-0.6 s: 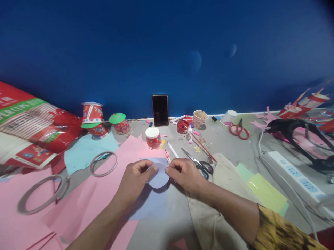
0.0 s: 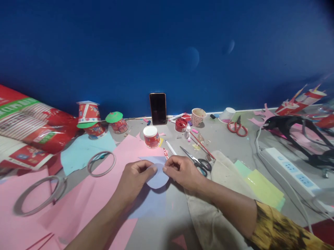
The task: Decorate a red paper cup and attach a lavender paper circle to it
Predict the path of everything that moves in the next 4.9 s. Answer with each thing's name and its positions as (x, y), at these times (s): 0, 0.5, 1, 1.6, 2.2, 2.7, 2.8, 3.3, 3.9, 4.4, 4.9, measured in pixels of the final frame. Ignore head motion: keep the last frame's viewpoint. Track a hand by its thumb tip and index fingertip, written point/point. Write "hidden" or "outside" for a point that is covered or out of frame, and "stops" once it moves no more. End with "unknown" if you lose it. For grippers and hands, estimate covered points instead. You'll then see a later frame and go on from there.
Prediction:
lavender paper circle: (158, 176) (158, 173) (158, 172) (160, 174) (153, 163) (152, 162) (151, 162) (147, 169) stops
white glue stick: (188, 131) (188, 131) (188, 131) (188, 131) (188, 131) (187, 131) (186, 132) (176, 149) (156, 162) (152, 161) (151, 165)
left hand: (158, 166)/(156, 173) (159, 175)/(163, 178) (160, 171)/(162, 177) (153, 160)/(154, 173) (152, 162)/(145, 160) (151, 163)/(147, 158) (150, 163)/(146, 158) (145, 175)/(146, 169) (146, 175)/(146, 164) stops
right hand: (162, 170)/(165, 173) (164, 170)/(165, 175) (165, 169)/(166, 175) (165, 165)/(168, 168) (193, 133)/(193, 134) (185, 134)/(185, 132) (185, 133)/(185, 132) (177, 151)/(175, 152) (154, 167)/(152, 165) (152, 165)/(152, 165) (150, 167)/(149, 168)

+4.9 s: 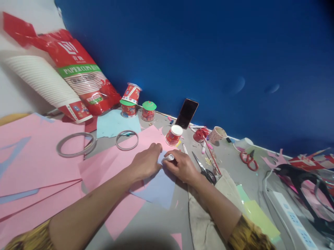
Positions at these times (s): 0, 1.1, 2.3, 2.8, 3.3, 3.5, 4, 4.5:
lavender paper circle: (161, 159) (163, 160) (162, 161) (159, 165) (163, 161) (170, 156) (175, 152) (177, 154)
white glue stick: (169, 158) (180, 155) (176, 155) (198, 136) (213, 142) (209, 143) (203, 145) (207, 148)
left hand: (159, 165)/(160, 156) (158, 165)/(160, 155) (158, 164)/(160, 155) (161, 166)/(161, 157) (164, 157)/(156, 157) (168, 154)/(161, 155) (173, 152)/(165, 153) (173, 152)/(167, 155)
right hand: (165, 160)/(164, 161) (174, 156)/(173, 156) (169, 157)/(167, 154) (199, 140)/(194, 137) (212, 142)/(204, 142) (206, 143)/(205, 142) (198, 150)/(199, 152) (191, 153)/(189, 155)

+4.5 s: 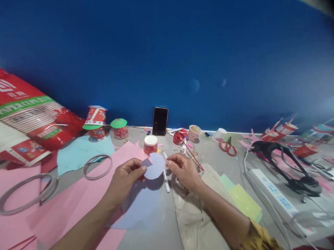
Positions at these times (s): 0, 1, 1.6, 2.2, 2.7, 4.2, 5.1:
lavender paper circle: (154, 166) (154, 182) (156, 189) (156, 190) (155, 192) (154, 192) (157, 196)
left hand: (148, 166)/(144, 170) (157, 176)/(154, 175) (157, 180)/(150, 187) (159, 183)/(155, 173) (159, 185)/(156, 180) (158, 186)/(145, 194) (156, 187)/(150, 194)
right hand: (167, 160)/(168, 163) (161, 178)/(166, 185) (157, 180)/(161, 185) (159, 180)/(160, 184) (158, 183)/(157, 188) (158, 187)/(164, 189) (159, 186)/(158, 189)

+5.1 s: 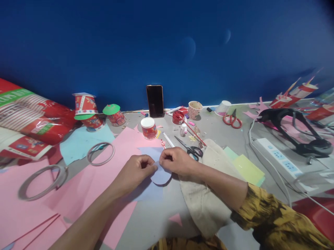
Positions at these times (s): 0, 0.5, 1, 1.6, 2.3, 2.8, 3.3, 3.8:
lavender paper circle: (161, 174) (160, 174) (157, 165) (156, 170) (154, 170) (154, 171) (153, 166) (157, 160)
left hand: (158, 166)/(154, 172) (159, 165)/(154, 172) (156, 161)/(155, 164) (156, 164)/(147, 173) (157, 163)/(152, 171) (157, 160)/(155, 167) (152, 152)/(155, 160) (151, 156)/(147, 143)
right hand: (161, 164)/(161, 167) (159, 163)/(162, 168) (160, 161)/(167, 164) (160, 164)/(166, 166) (160, 164)/(164, 167) (159, 165)/(163, 167) (160, 161)/(164, 165) (166, 153)/(166, 158)

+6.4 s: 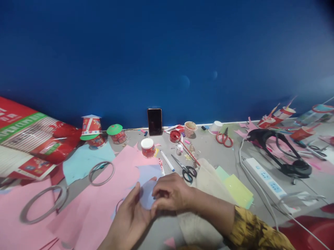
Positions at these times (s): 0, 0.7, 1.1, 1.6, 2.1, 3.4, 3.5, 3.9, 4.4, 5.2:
lavender paper circle: (149, 194) (142, 184) (144, 183) (147, 187) (152, 186) (153, 184) (153, 184) (152, 182) (152, 182) (151, 186)
white glue stick: (179, 149) (178, 152) (158, 176) (159, 182) (159, 180) (160, 181) (160, 181) (159, 183) (159, 182) (159, 186)
left hand: (145, 182)/(152, 178) (141, 181)/(146, 171) (144, 179)/(147, 172) (151, 185)/(153, 173) (149, 183)/(152, 172) (147, 184)/(151, 180) (147, 184)/(151, 179) (149, 182)/(152, 176) (146, 184)/(150, 179) (146, 183)/(150, 181)
right hand: (144, 209)/(154, 201) (175, 154)/(176, 155) (155, 181)/(155, 180) (155, 185)/(155, 184) (154, 181)/(156, 185) (154, 182)/(155, 185) (155, 182)/(155, 184) (154, 186)/(155, 186) (154, 183)/(154, 188) (153, 189)/(153, 189)

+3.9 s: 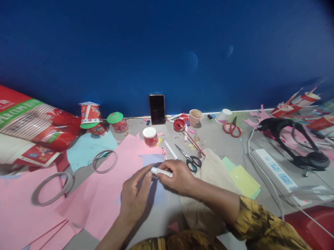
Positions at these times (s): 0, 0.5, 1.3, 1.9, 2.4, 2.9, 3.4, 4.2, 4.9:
left hand: (151, 172)/(154, 166) (148, 174)/(152, 168) (148, 173)/(153, 170) (148, 173)/(150, 173) (151, 173)/(155, 171) (149, 173)/(152, 172) (149, 172)/(153, 175) (149, 173)/(154, 169) (149, 172)/(154, 170)

